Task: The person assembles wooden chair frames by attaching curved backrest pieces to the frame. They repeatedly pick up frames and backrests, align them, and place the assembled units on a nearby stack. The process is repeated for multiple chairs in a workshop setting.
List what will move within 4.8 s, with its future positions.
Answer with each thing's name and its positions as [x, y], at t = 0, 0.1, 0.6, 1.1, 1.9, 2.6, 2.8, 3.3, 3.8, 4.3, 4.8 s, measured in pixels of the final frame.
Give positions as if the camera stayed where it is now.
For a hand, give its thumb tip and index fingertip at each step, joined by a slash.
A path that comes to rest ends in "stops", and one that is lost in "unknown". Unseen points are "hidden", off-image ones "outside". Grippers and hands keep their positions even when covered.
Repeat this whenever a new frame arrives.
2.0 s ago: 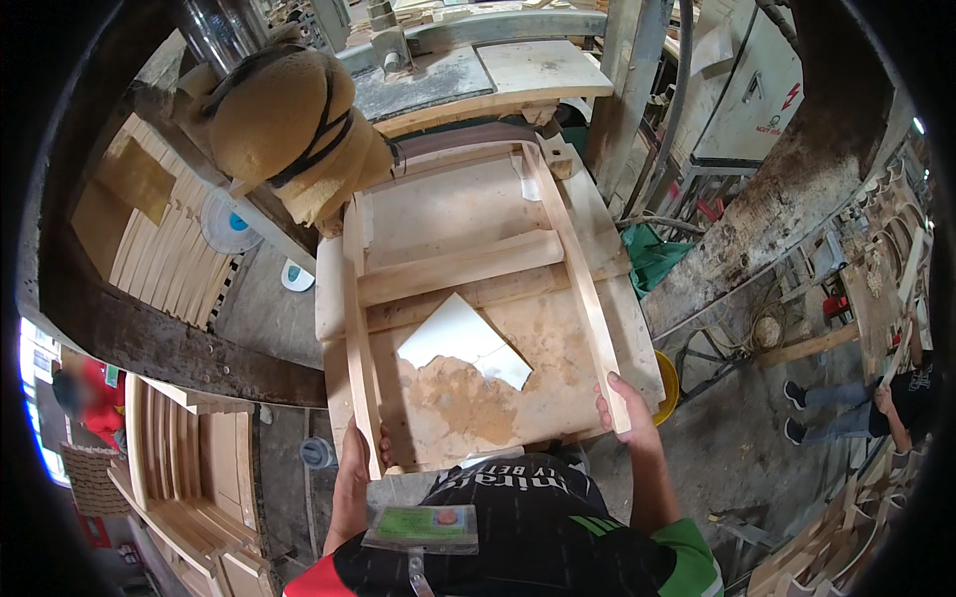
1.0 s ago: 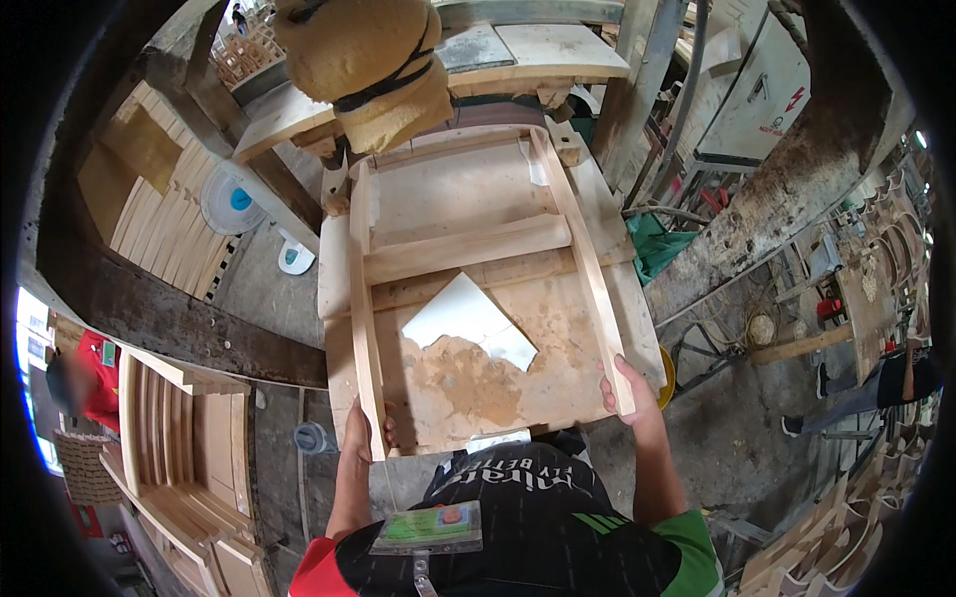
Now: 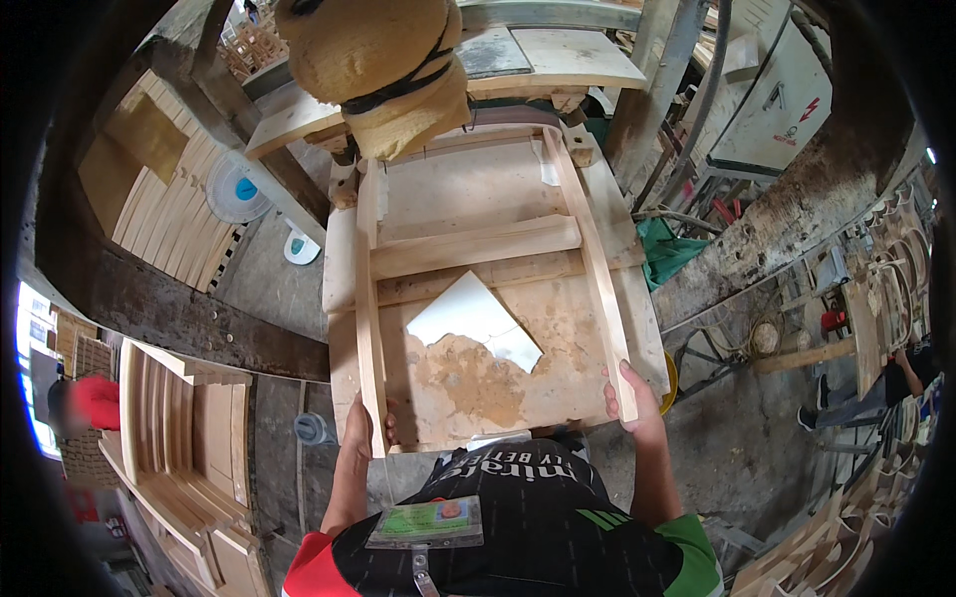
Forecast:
wooden chair frame with dark curved backrest: [475, 246] [475, 246] [476, 248] [476, 247] [477, 247] [474, 247] [476, 246] [477, 252] [472, 276] [478, 299] [493, 378]
left hand: [363, 387]/[394, 402] [364, 388]/[394, 403] [364, 387]/[393, 402] [364, 387]/[396, 402] [365, 388]/[394, 402] [361, 386]/[394, 404] [362, 383]/[394, 399] [336, 388]/[366, 402] [334, 420]/[364, 429] [349, 453]/[381, 466] [403, 529]/[403, 540]
right hand: [626, 362]/[608, 373] [626, 362]/[608, 373] [626, 362]/[607, 374] [627, 362]/[606, 372] [626, 364]/[607, 373] [625, 362]/[607, 376] [625, 360]/[608, 373] [606, 385]/[590, 397] [614, 413]/[598, 422] [634, 442]/[615, 446] [618, 505]/[612, 508]

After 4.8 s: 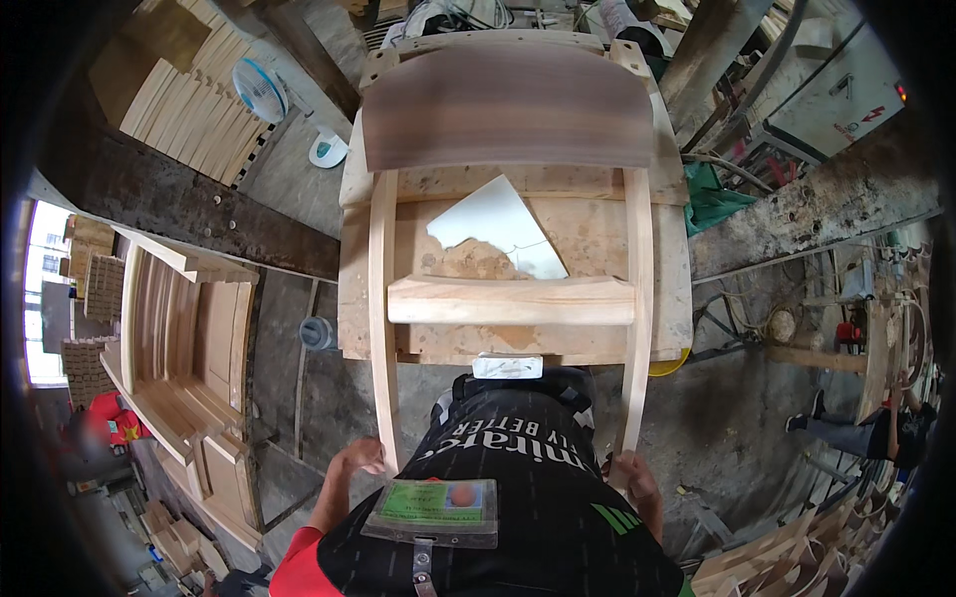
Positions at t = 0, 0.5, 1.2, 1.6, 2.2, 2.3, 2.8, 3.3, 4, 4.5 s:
wooden chair frame with dark curved backrest: [511, 296] [520, 309] [511, 308] [511, 308] [511, 308] [516, 309] [501, 314] stops
white foam sheet: [496, 224] [496, 216] [490, 227] [503, 237] [516, 237] stops
left hand: [393, 445]/[392, 457] [527, 275]/[537, 256] [549, 277]/[548, 270] [529, 263]/[528, 258] [596, 243]/[593, 236] [593, 228]/[589, 224] [633, 161]/[627, 160] [636, 162]/[639, 166] [632, 146]/[627, 148] [626, 127]/[625, 121]
right hand: [615, 456]/[607, 459] [633, 350]/[652, 326] [559, 273]/[562, 274] [625, 223]/[613, 221] [624, 254]/[627, 248] [637, 269]/[652, 258] [628, 295]/[656, 274] [629, 295]/[653, 272] stops

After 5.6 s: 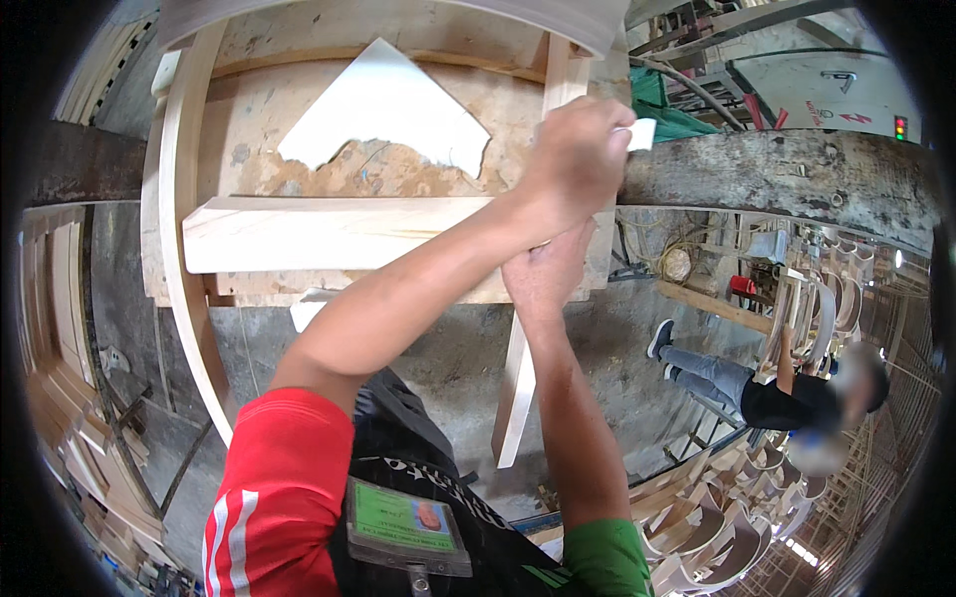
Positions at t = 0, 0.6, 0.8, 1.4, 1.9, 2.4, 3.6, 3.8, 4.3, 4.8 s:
wooden chair frame with dark curved backrest: [381, 234] [361, 237] [346, 233] [306, 244] [306, 244] [306, 244] [329, 236] [329, 231] [319, 234] [296, 240]
white foam sheet: [384, 107] [355, 105] [410, 107] [391, 107] [410, 119] [386, 123] [344, 133] stops
left hand: [628, 124]/[630, 113] [458, 124]/[476, 102] [390, 101]/[389, 71] [316, 166]/[312, 158] [312, 179]/[313, 169] [266, 104]/[269, 109] [570, 30]/[570, 40] [571, 30]/[573, 39] [588, 19]/[586, 10] outside
right hand: [511, 218]/[564, 193] [521, 210]/[569, 177] [525, 211]/[573, 179] [423, 199]/[426, 133] [338, 177]/[334, 163] [311, 187]/[309, 192] [518, 203]/[574, 166] [522, 205]/[576, 168] [519, 203]/[571, 166] [515, 203]/[569, 164]

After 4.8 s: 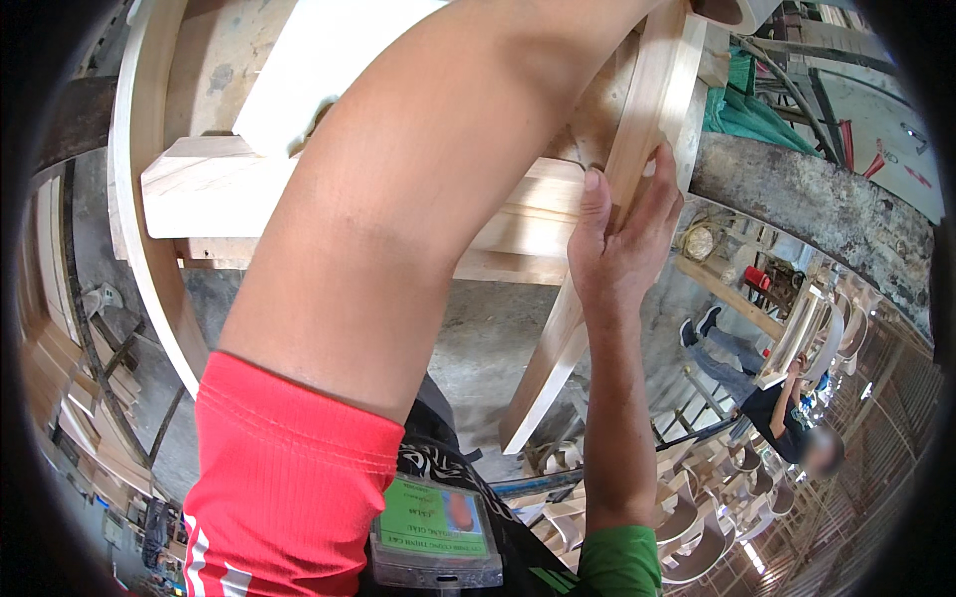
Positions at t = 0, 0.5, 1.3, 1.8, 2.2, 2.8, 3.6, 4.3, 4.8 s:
wooden chair frame with dark curved backrest: [291, 187] [262, 186] [371, 179] [385, 191] [379, 164] [318, 250] [456, 423] [623, 542] outside
left hand: outside outside [745, 112]/[743, 119] [759, 128]/[755, 121] [129, 269]/[128, 246] [111, 218]/[147, 215] [182, 381]/[177, 352] outside/[463, 560] outside
right hand: [592, 176]/[667, 146] [599, 180]/[670, 154] [599, 187]/[665, 156] [577, 193]/[653, 154] [578, 280]/[614, 260] [536, 423]/[540, 406] [504, 491]/[532, 472] [550, 541]/[555, 529] outside

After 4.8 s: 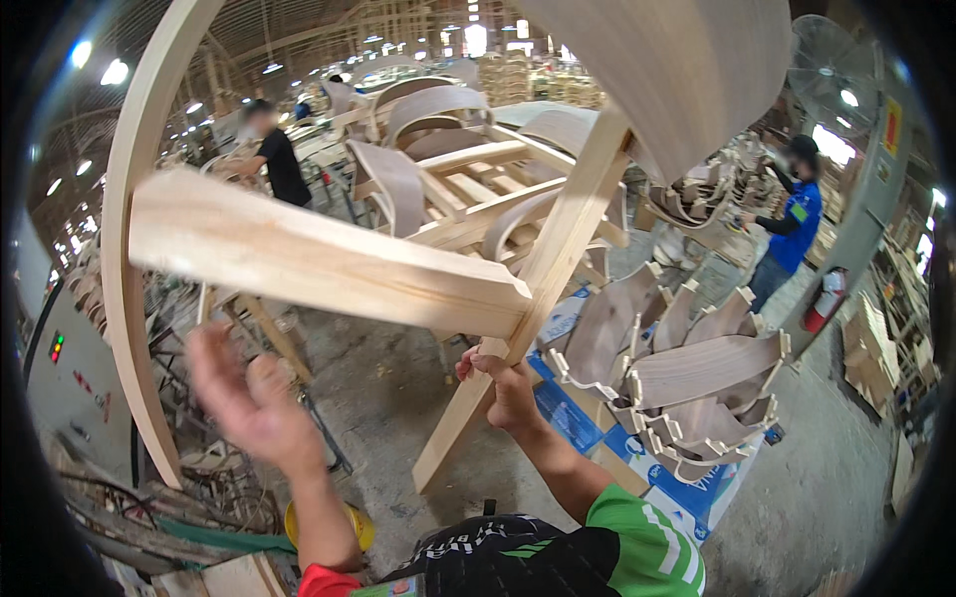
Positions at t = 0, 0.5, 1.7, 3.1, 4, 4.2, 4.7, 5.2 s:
wooden chair frame with dark curved backrest: [358, 269] [447, 175] [530, 167] [510, 161] [510, 161] [510, 161] [510, 161] hidden
left hand: [257, 350]/[200, 329] [425, 166]/[429, 161] [530, 156]/[525, 156] [443, 139]/[445, 132] [392, 486]/[378, 490] [406, 484]/[395, 491] [398, 474]/[399, 483] [431, 545]/[446, 557]
right hand: [476, 357]/[476, 351] [757, 374]/[772, 337] [603, 145]/[613, 143] [547, 337]/[548, 341] [449, 396]/[453, 391] [448, 399]/[450, 396] [436, 408]/[433, 405] [456, 454]/[455, 451]

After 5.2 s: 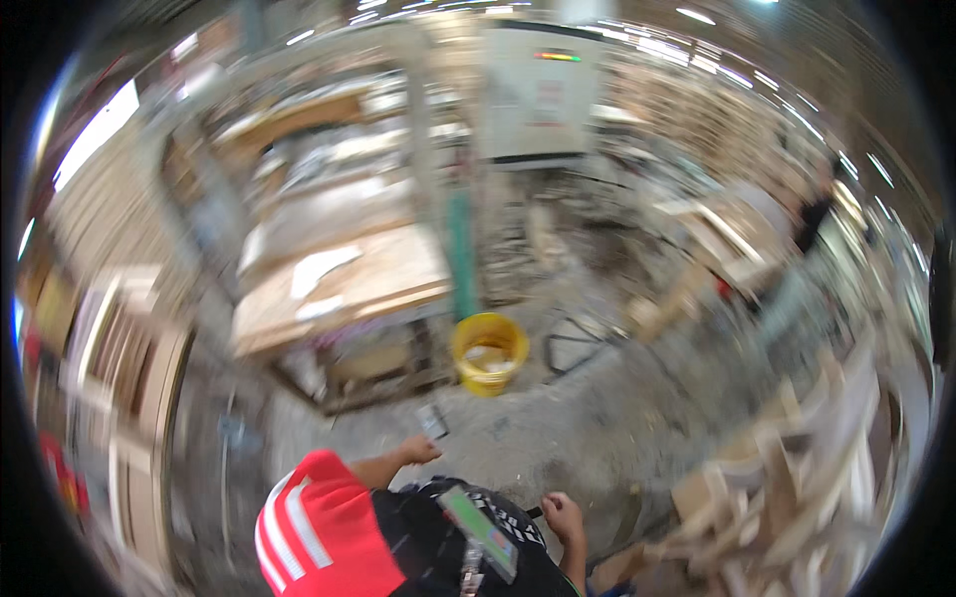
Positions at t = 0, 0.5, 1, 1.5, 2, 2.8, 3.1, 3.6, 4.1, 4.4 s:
bare wooden H-shaped chair frame: hidden [117, 498] [117, 498] [117, 498] [116, 496] [155, 518] [160, 529] [152, 523] [270, 419] [315, 356]
left hand: [448, 454]/[433, 463] [327, 495]/[323, 504] [346, 543]/[358, 556] [195, 572]/[199, 583] [159, 571]/[163, 585] [195, 586]/[203, 593] [195, 593]/outside outside [240, 520]/[239, 525] [259, 442]/[258, 447]
right hand: [541, 500]/[546, 498] [454, 444]/[457, 438] [383, 445]/[387, 437] [314, 463]/[322, 458] [153, 461]/[159, 451] [188, 475]/[194, 464] [184, 480]/[189, 468] [186, 460]/[178, 441] [374, 417]/[388, 415] [427, 395]/[440, 398]

